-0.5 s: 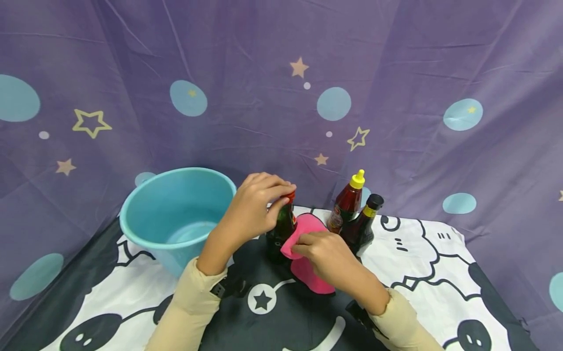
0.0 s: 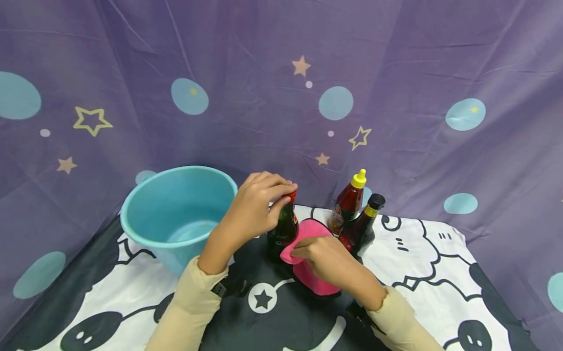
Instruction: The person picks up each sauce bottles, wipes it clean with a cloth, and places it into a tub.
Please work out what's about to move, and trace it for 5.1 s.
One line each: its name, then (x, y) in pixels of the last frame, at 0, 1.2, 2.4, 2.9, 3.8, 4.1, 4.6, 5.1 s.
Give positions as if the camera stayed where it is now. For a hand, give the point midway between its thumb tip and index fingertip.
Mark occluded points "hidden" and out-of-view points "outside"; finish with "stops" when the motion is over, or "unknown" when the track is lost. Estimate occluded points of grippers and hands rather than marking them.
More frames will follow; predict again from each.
pink cloth: (308, 254) (309, 254) (303, 213) (298, 206) (300, 217) (301, 218) (301, 220) (304, 229)
right hand: (292, 256) (287, 272) (303, 203) (289, 219) (290, 220) (288, 224) (286, 230) (289, 238)

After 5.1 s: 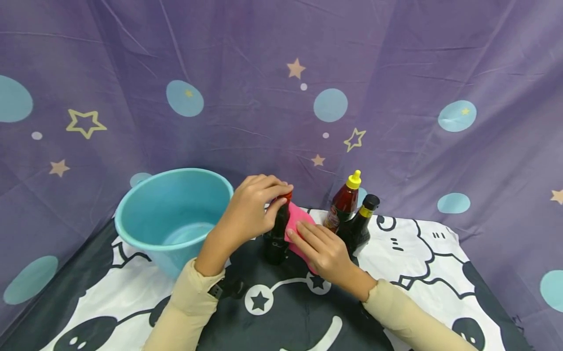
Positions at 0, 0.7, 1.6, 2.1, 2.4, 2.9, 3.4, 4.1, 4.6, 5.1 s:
pink cloth: (300, 230) (301, 233) (302, 235) (303, 236) (303, 235) (304, 235) (304, 237) (305, 242) (304, 242) (316, 243)
right hand: (285, 239) (288, 242) (288, 246) (289, 249) (290, 249) (288, 251) (286, 255) (283, 266) (292, 257) (318, 218)

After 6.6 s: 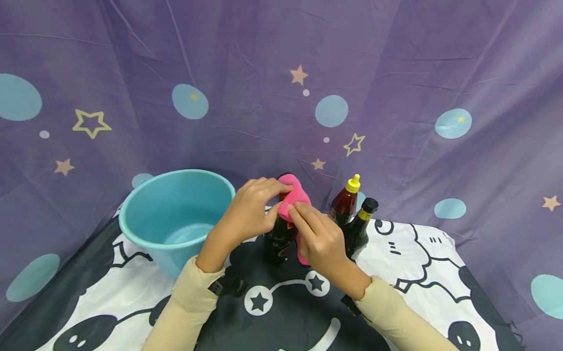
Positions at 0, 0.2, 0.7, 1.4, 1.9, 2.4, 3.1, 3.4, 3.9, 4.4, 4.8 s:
pink cloth: (296, 210) (296, 210) (296, 216) (296, 222) (297, 225) (299, 231) (301, 235) (301, 235) (302, 236) (304, 240) (305, 240)
right hand: (287, 214) (286, 216) (284, 220) (283, 230) (282, 233) (285, 239) (286, 244) (286, 246) (287, 248) (287, 254) (286, 254)

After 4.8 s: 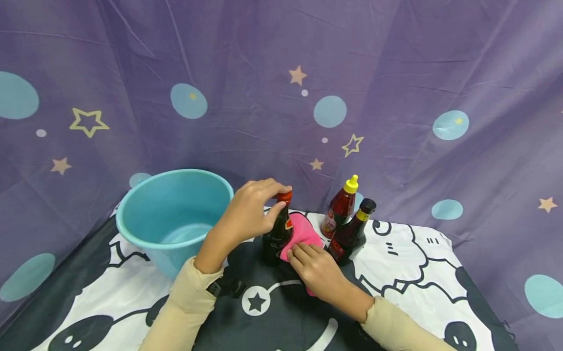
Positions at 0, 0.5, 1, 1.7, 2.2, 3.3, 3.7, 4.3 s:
pink cloth: (303, 241) (303, 247) (302, 248) (303, 252) (308, 260) (317, 253) (321, 248) (317, 258)
right hand: (284, 255) (279, 267) (278, 268) (286, 262) (297, 250) (310, 229) (318, 225) (307, 240)

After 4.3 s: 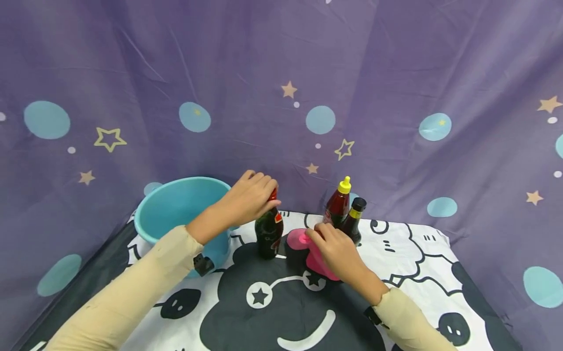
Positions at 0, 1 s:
dark green bottle with red cap: (269, 225) (268, 201)
left hand: (269, 198) (267, 168)

